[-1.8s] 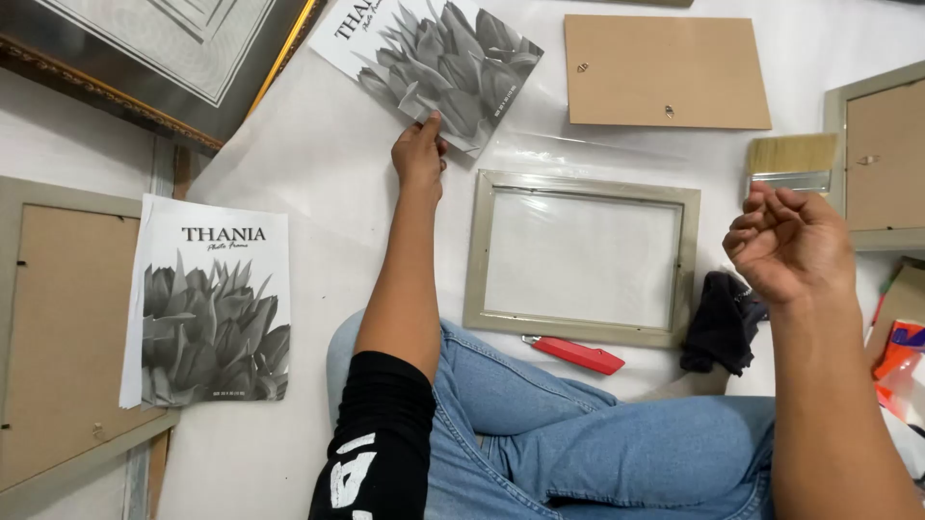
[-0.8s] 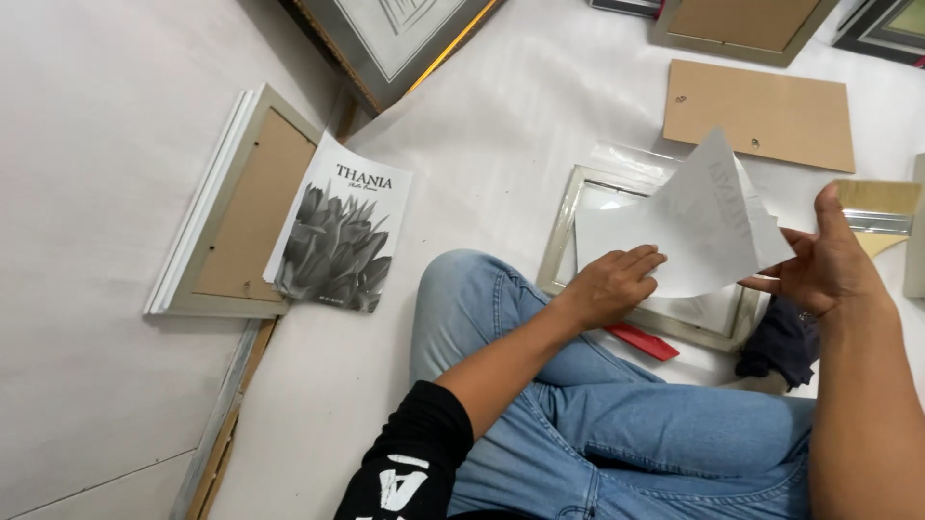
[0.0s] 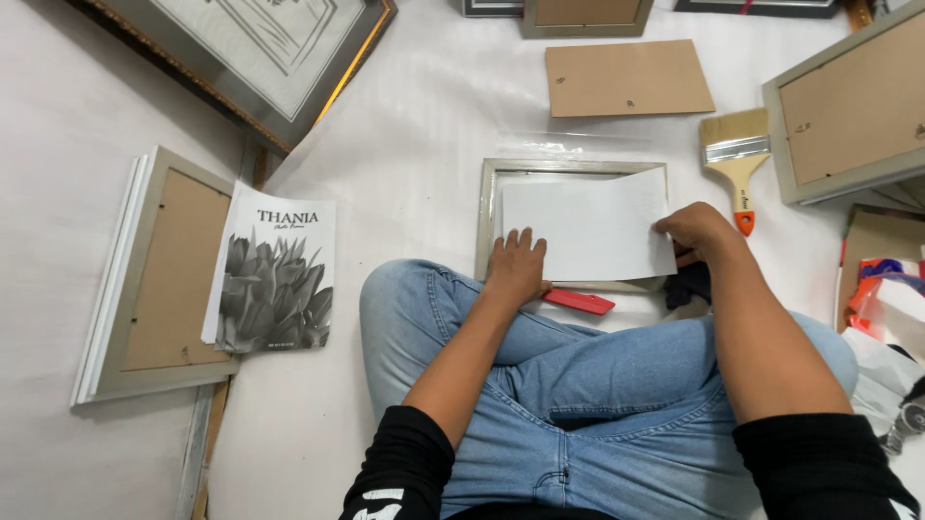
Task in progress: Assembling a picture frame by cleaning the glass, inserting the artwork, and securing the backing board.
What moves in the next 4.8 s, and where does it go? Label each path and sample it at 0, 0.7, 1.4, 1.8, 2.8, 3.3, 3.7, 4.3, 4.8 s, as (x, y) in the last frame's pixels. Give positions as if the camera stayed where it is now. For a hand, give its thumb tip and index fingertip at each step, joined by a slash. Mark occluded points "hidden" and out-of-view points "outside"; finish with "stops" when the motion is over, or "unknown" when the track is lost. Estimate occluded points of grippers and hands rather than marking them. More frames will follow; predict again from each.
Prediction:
left hand: (549, 287)/(540, 242) (547, 268)/(526, 232) (545, 267)/(525, 231) (545, 267)/(525, 232) (513, 156)/(492, 149) (523, 141)/(515, 154) (516, 154)/(506, 163) (519, 166)/(502, 163) (520, 162)/(506, 154)
right hand: (660, 229)/(675, 232) (656, 232)/(686, 239) (648, 217)/(682, 232) (652, 216)/(680, 232) (658, 193)/(679, 192) (644, 181)/(661, 187) (636, 185)/(653, 191) stops

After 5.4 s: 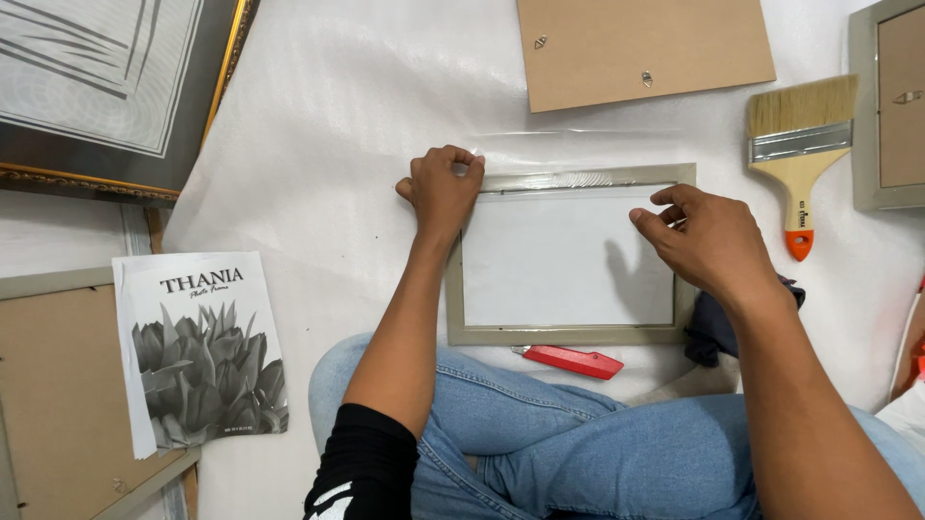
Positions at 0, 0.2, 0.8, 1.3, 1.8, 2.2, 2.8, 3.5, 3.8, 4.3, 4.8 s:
clear plastic sheet: (571, 155) (572, 154) (579, 161) (577, 162) (570, 203) (570, 261) (575, 275) (566, 277) (567, 283) (561, 275) (561, 284)
left hand: (482, 159)/(476, 171) (489, 162)/(480, 168) (498, 172)/(486, 203) (485, 154)/(472, 137) (476, 159)/(468, 133) (468, 304)/(444, 266) (450, 268)/(452, 251) (451, 262)/(453, 247) (452, 261)/(452, 247) (460, 274)/(454, 246) (460, 285)/(455, 260)
right hand: (639, 217)/(664, 209) (639, 217)/(664, 208) (642, 214)/(664, 208) (637, 213)/(650, 203) (674, 184)/(688, 177) (693, 207)/(683, 193) (678, 243)/(693, 210) (640, 248)/(650, 242) (539, 369)/(521, 310) (595, 332)/(628, 253) (640, 328)/(656, 265)

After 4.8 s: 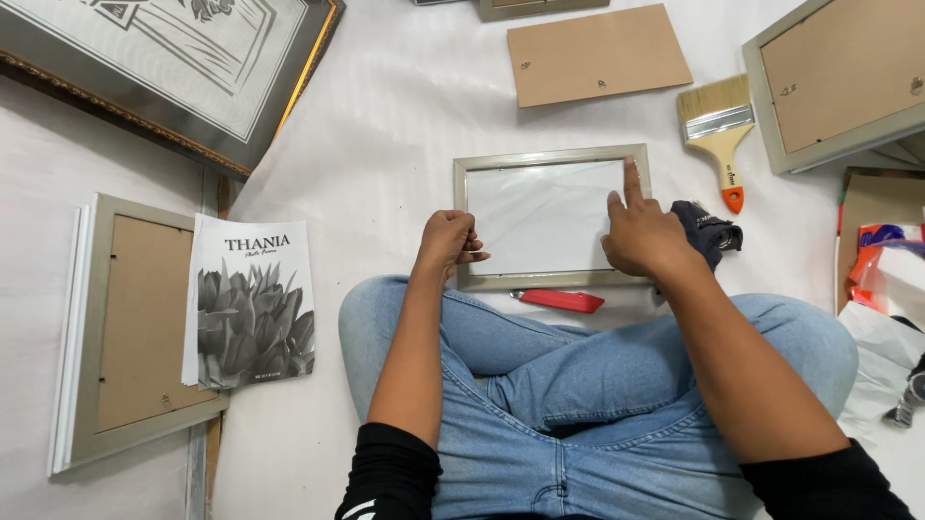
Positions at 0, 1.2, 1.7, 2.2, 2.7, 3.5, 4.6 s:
clear plastic sheet: (549, 217) (546, 229) (543, 227) (539, 219) (527, 211) (461, 194) (461, 194)
brown backing board: (598, 55) (598, 55) (598, 55) (598, 55) (598, 55) (598, 55) (634, 73)
left hand: (471, 228)/(466, 218) (562, 291)/(563, 240) (559, 284)/(566, 252) (552, 284)/(568, 256) (552, 286)/(564, 257) (563, 271)/(564, 250) (584, 278)/(575, 261)
right hand: (610, 236)/(617, 196) (598, 271)/(587, 235) (576, 257)/(579, 226) (575, 268)/(585, 232) (572, 266)/(583, 230) (558, 120)/(563, 134) (718, 87)/(714, 67)

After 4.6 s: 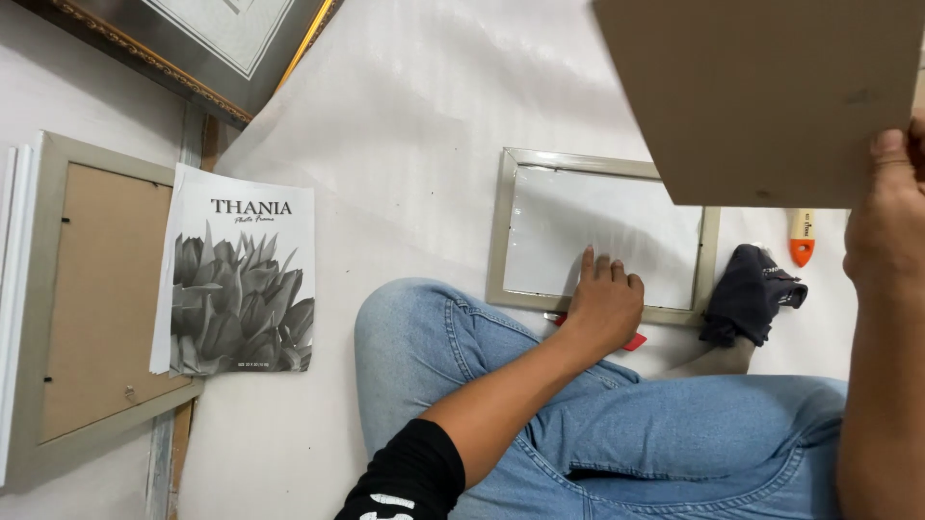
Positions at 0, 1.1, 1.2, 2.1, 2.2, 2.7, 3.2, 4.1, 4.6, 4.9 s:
brown backing board: (773, 87) (612, 209) (614, 208) (609, 230) (607, 235) (604, 237) (602, 238) (598, 245) (605, 244) (597, 237)
left hand: (633, 300)/(624, 278) (636, 315)/(627, 283) (636, 316)/(627, 282) (641, 313)/(623, 297) (636, 319)/(626, 295) (517, 185)/(503, 158) (509, 211)/(498, 179) (517, 221)/(501, 189) (504, 219)/(492, 189) (526, 251)/(501, 225)
right hand: (894, 137)/(893, 110) (652, 202)/(657, 155) (664, 194)/(662, 156) (654, 205)/(644, 174) (650, 209)/(639, 175) (633, 219)/(633, 176) (624, 225)/(632, 179) (706, 248)/(707, 231) (693, 286)/(701, 259) (684, 276)/(696, 252)

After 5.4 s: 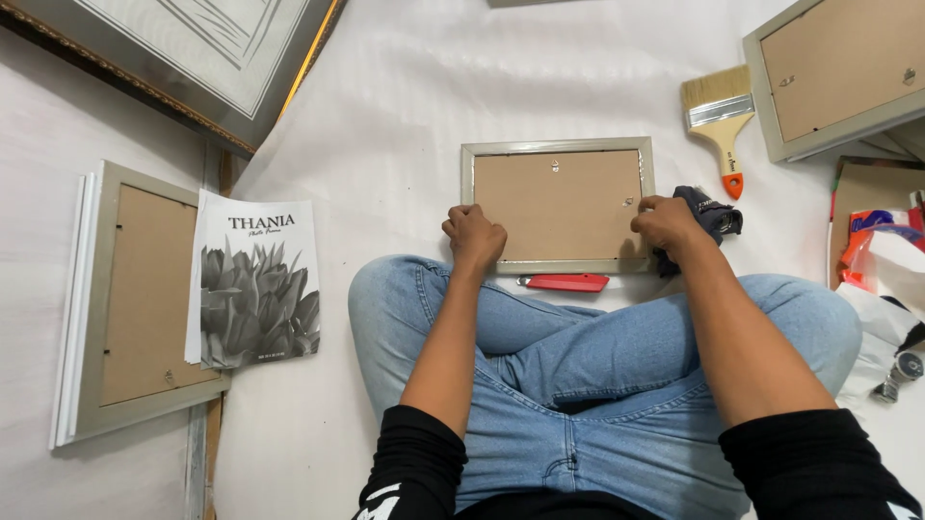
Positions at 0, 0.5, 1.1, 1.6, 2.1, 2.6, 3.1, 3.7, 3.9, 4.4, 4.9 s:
brown backing board: (556, 205) (556, 206) (560, 201) (558, 183) (549, 191) stops
grey picture frame with glass: (556, 205) (556, 205) (560, 202) (558, 183) (549, 191) stops
dark cleaning cloth: (705, 222) (705, 222) (705, 222) (705, 222) (676, 228) (559, 163) (496, 140) (580, 147) (511, 180) (604, 195) (589, 149)
left hand: (495, 230)/(481, 219) (495, 233)/(482, 217) (496, 216)/(471, 211) (494, 204)/(463, 190) (468, 212)/(440, 196) (470, 201)/(448, 184) (464, 202)/(449, 190) (470, 207)/(458, 193) stops
right hand: (635, 221)/(644, 210) (639, 239)/(635, 211) (640, 209)/(655, 194) (645, 193)/(650, 179) (694, 199)/(700, 195) (530, 221)/(526, 181) (461, 181)/(462, 149) (556, 188)/(561, 152) (494, 231)/(488, 197) (618, 243)/(585, 214) (609, 165)/(600, 136)

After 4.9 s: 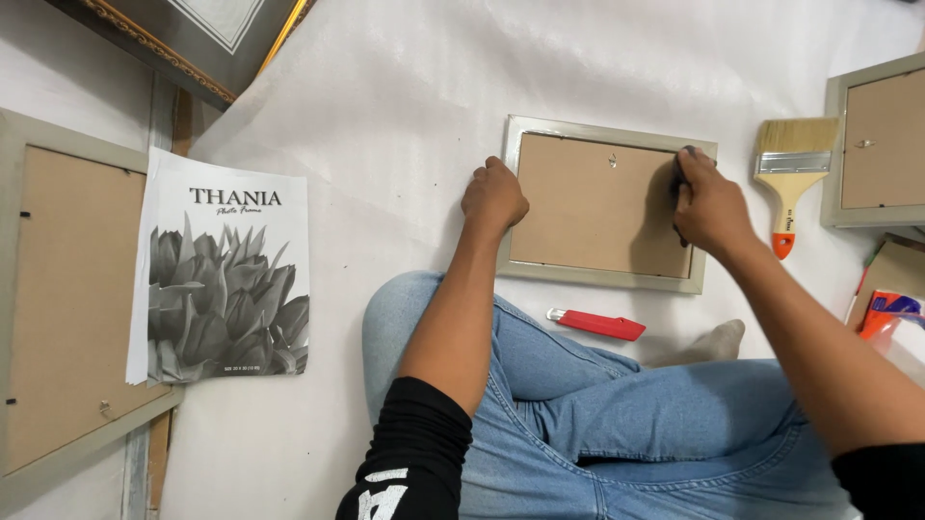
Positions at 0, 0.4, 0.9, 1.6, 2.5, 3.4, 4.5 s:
dark cleaning cloth: (682, 176) (552, 214) (543, 240) (527, 188) (653, 187) (550, 225) (611, 207)
left hand: (504, 201)/(494, 179) (503, 198)/(493, 182) (505, 198)/(495, 182) (506, 194)/(494, 178) (534, 200)/(498, 187) (528, 200)/(495, 183) (516, 195)/(489, 178)
right hand: (683, 191)/(679, 153) (552, 257)/(523, 239) (551, 247)/(529, 232) (524, 186)/(515, 165) (650, 170)/(651, 160) (536, 248)/(540, 211) (608, 250)/(596, 229)

